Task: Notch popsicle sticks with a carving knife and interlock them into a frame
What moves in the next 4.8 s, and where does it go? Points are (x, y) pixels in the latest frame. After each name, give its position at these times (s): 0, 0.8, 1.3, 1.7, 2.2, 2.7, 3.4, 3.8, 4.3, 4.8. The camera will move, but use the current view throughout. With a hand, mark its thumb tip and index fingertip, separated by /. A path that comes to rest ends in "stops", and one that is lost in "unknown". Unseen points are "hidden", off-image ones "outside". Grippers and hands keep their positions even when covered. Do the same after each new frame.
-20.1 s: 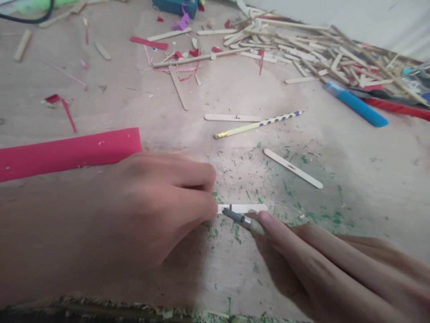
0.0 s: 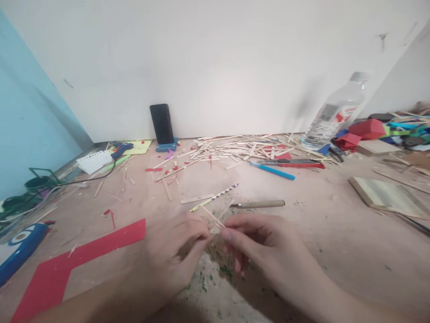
notched popsicle stick: hidden (224, 226) (203, 206) (215, 216) (215, 219) (219, 221) (220, 224) (221, 225) (221, 227) (229, 227)
notched popsicle stick: (217, 221) (216, 226) (236, 208) (236, 198) (235, 201) (227, 211) (222, 221) (220, 223) (220, 224) (224, 227)
left hand: (243, 237)/(249, 241) (242, 239)/(244, 252) (243, 213)/(242, 227) (248, 227)/(247, 246) (250, 230)/(241, 254) (253, 231)/(250, 250) (256, 237)/(248, 260) (257, 237)/(252, 259) (258, 239)/(255, 261) (252, 236)/(257, 252)
right hand: (252, 233)/(257, 243) (247, 245)/(254, 266) (265, 215)/(281, 243) (273, 210)/(283, 235) (274, 216)/(273, 230) (277, 226)/(270, 230) (276, 246)/(262, 236) (281, 247)/(261, 230) (282, 251)/(262, 233) (259, 238)/(264, 255)

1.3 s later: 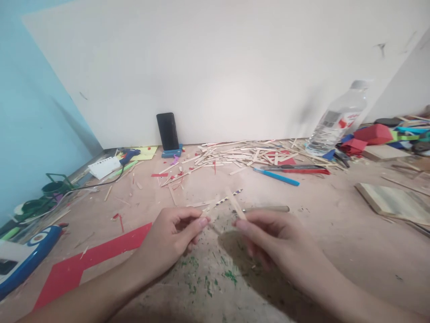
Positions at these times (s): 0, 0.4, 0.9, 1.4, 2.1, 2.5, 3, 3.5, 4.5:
notched popsicle stick: (209, 210) (220, 220) (220, 223) (224, 225) (225, 228) (225, 229) (226, 231) (233, 232) (237, 241)
notched popsicle stick: (240, 213) (240, 203) (239, 206) (232, 216) (227, 225) (225, 227) (225, 228) (229, 231) (231, 240)
left hand: (247, 217)/(246, 232) (252, 232)/(251, 250) (254, 234)/(245, 258) (257, 236)/(254, 254) (260, 241)/(252, 265) (260, 241)/(256, 263) (261, 243)/(259, 266) (256, 240)/(261, 257) (261, 248)/(263, 268)
right hand: (268, 219)/(285, 248) (276, 215)/(286, 240) (277, 221)/(276, 235) (280, 231)/(273, 235) (279, 251)/(265, 240) (284, 251)/(264, 234) (285, 256)/(265, 237) (263, 242)/(268, 259) (265, 248)/(266, 272)

